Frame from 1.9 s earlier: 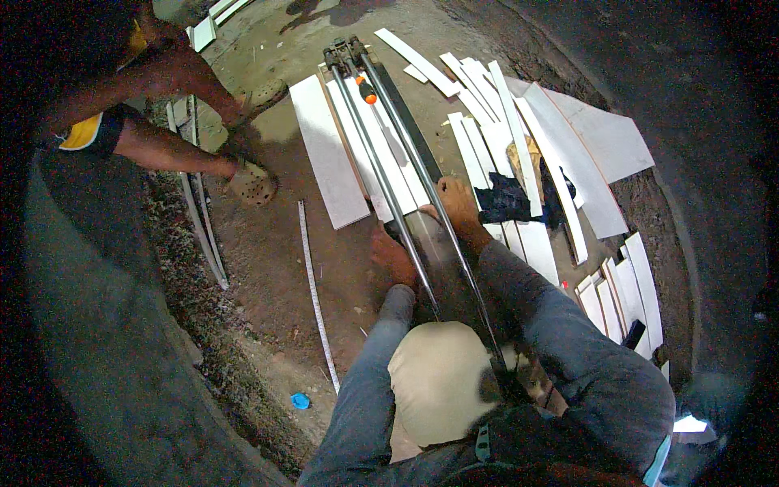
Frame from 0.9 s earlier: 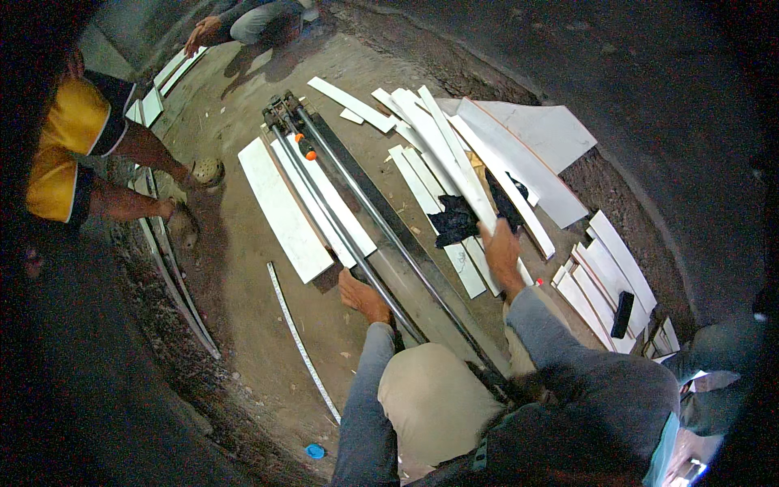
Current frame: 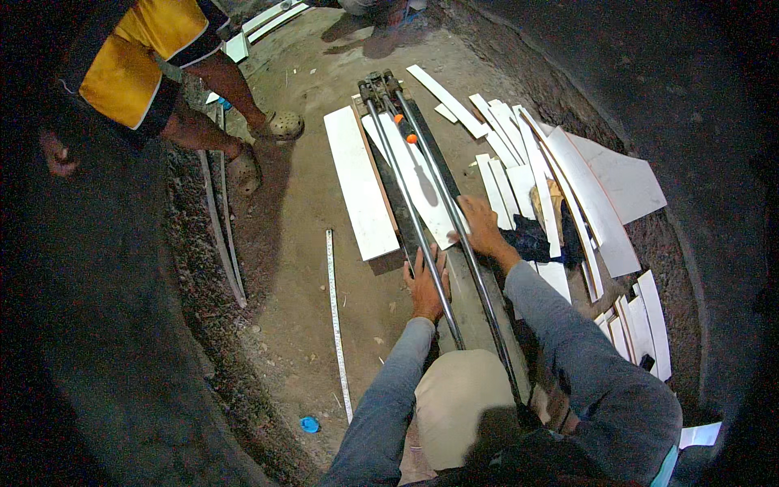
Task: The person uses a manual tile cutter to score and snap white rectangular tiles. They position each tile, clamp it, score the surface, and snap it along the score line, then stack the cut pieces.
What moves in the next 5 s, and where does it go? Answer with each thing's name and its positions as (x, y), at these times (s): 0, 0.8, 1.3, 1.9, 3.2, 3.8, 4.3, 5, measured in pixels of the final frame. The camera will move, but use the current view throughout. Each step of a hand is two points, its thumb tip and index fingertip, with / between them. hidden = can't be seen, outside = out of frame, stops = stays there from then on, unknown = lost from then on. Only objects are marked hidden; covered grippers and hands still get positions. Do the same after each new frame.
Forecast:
wide white rectangular tile: (416, 183) (434, 172) (437, 175) (456, 183) (532, 251) (356, 218) (353, 185) (357, 195)
left hand: (445, 271)/(442, 253) (441, 274)/(431, 259) (435, 268)/(428, 252) (397, 126)/(413, 130) (480, 263)/(486, 265) (329, 210)/(339, 209) (335, 177)/(331, 176) (403, 253)/(401, 242)
right hand: (456, 233)/(465, 201) (468, 223)/(478, 199) (472, 202)/(479, 208) (478, 206)/(485, 212) (564, 315)/(560, 320) (480, 308)/(500, 279) (464, 299)/(489, 267) (454, 315)/(484, 278)

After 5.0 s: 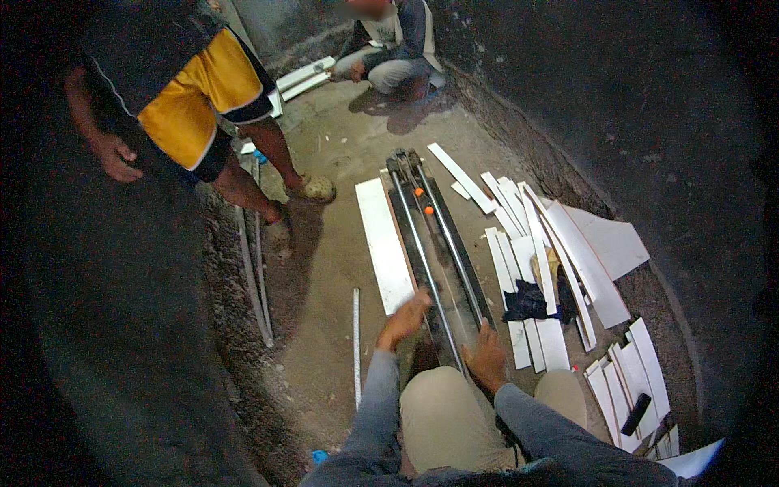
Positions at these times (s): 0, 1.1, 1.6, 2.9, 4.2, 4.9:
left hand: (428, 297)/(425, 290) outside outside outside outside outside
right hand: (464, 347)/(488, 319) (519, 418)/(518, 405) (507, 451)/(507, 443) (503, 450)/(503, 437) (503, 452)/(502, 437) (510, 453)/(508, 436)

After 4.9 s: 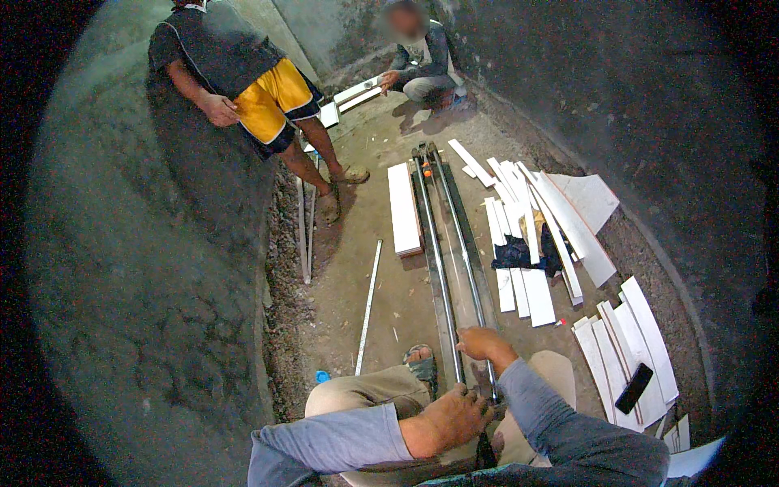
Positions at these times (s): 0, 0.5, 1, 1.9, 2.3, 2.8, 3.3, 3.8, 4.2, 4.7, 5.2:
left hand: (474, 426)/(488, 410) (478, 424)/(490, 414) (483, 435)/(500, 423) (477, 441)/(492, 424) (478, 439)/(495, 421) (476, 441)/(492, 426) (478, 442)/(493, 426) (478, 444)/(494, 429) (479, 431)/(496, 414) (476, 428)/(492, 410) (482, 435)/(493, 420)
right hand: (457, 349)/(461, 336) (458, 355)/(464, 343) (457, 356)/(461, 344) (458, 351)/(466, 340) (459, 350)/(463, 343) (459, 350)/(465, 340) (460, 354)/(466, 339) (468, 354)/(473, 346) (462, 340)/(468, 331) stops

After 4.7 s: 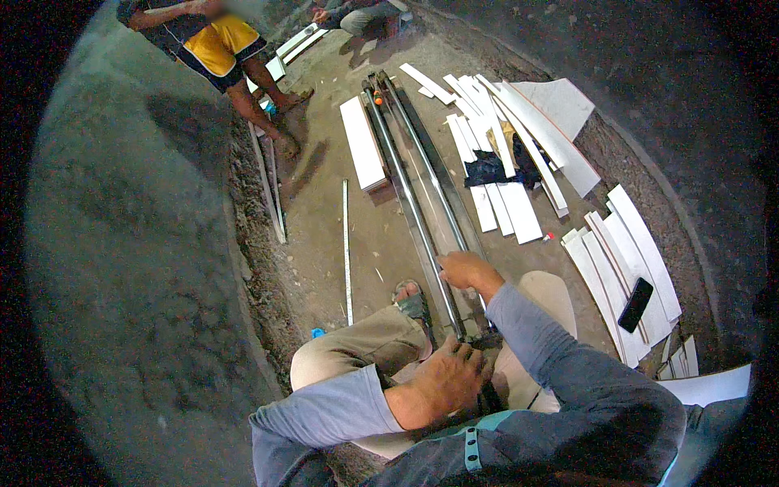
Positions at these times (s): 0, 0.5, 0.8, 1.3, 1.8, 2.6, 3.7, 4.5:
left hand: (470, 386)/(485, 363) (479, 392)/(489, 372) (482, 392)/(493, 374) (481, 401)/(496, 377) (476, 395)/(494, 369) (475, 400)/(494, 374) (477, 398)/(493, 372) (483, 398)/(487, 383)
right hand: (445, 274)/(448, 270) (442, 282)/(446, 273) (445, 293)/(450, 282) (445, 289)/(449, 280) (449, 274)/(449, 272) (445, 278)/(449, 270) (445, 279)/(449, 268) (454, 268)/(455, 264)

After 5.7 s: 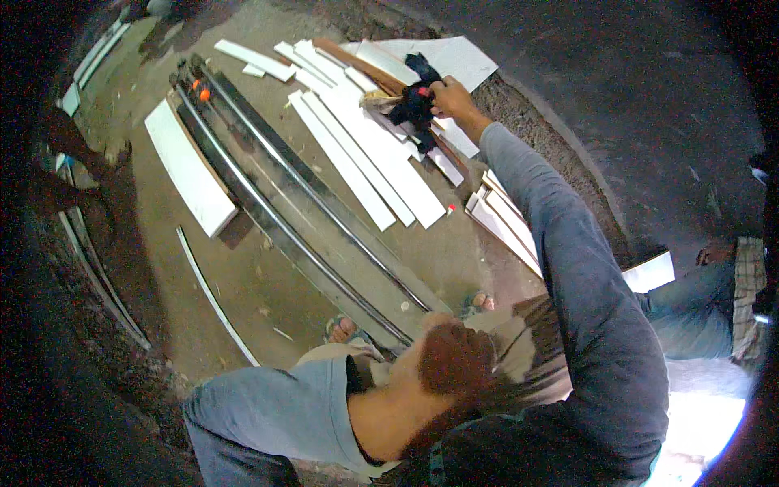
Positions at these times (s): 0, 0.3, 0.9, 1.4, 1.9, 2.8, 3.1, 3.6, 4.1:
white tile strip with brown back: (392, 85) (392, 85) (392, 85) (396, 92) (420, 109) (435, 95) stops
black and yellow cloth bundle: (411, 107) (481, 80) (308, 262) (299, 340) (312, 335) (304, 316) (302, 317) (290, 281) (290, 281)
left hand: (472, 378)/(479, 347) (451, 322)/(457, 294) (307, 256)/(299, 243) (296, 354)/(272, 350) (335, 321)/(314, 313) (331, 297)/(312, 287) (332, 294)/(314, 286) (362, 232)/(353, 223) (372, 164)/(352, 163)
right hand: (432, 87)/(435, 92) (516, 33)/(507, 32) (490, 202)/(471, 193) (423, 136)/(421, 124) (448, 146)/(458, 146) (463, 145)/(471, 136) (460, 159)/(470, 146) (437, 179)/(447, 169) (424, 174)/(427, 179)

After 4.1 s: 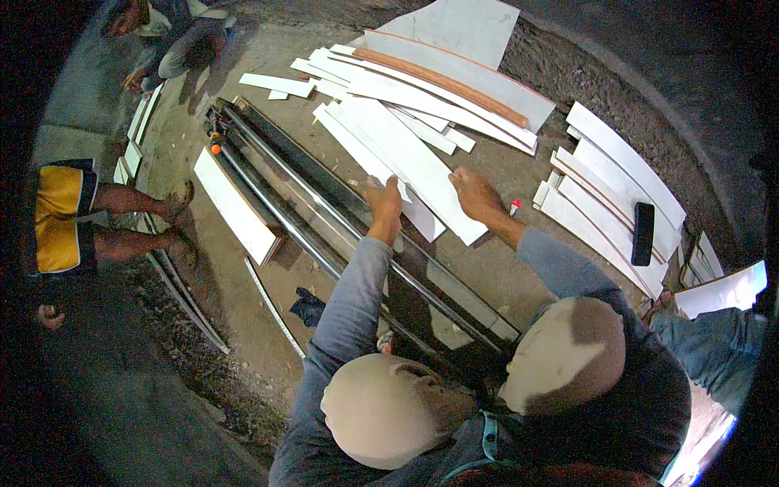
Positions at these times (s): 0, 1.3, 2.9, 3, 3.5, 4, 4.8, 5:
bunch of white tile strips: (404, 168) (398, 177) (404, 160) (405, 153) (438, 87) (445, 84) (441, 72) (435, 69)
left hand: (394, 175)/(377, 174) (379, 156)/(393, 158) (385, 150)/(409, 141) (385, 142)/(410, 131) (417, 72)/(412, 84) (423, 90)/(393, 99) (418, 109)/(388, 111) (424, 112)/(392, 107)
right hand: (453, 178)/(461, 182) (422, 214)/(432, 184) (469, 217)/(473, 160) (471, 214)/(471, 152) (484, 131)/(470, 83) (485, 115)/(475, 86) (470, 106)/(470, 87) (462, 105)/(463, 84)

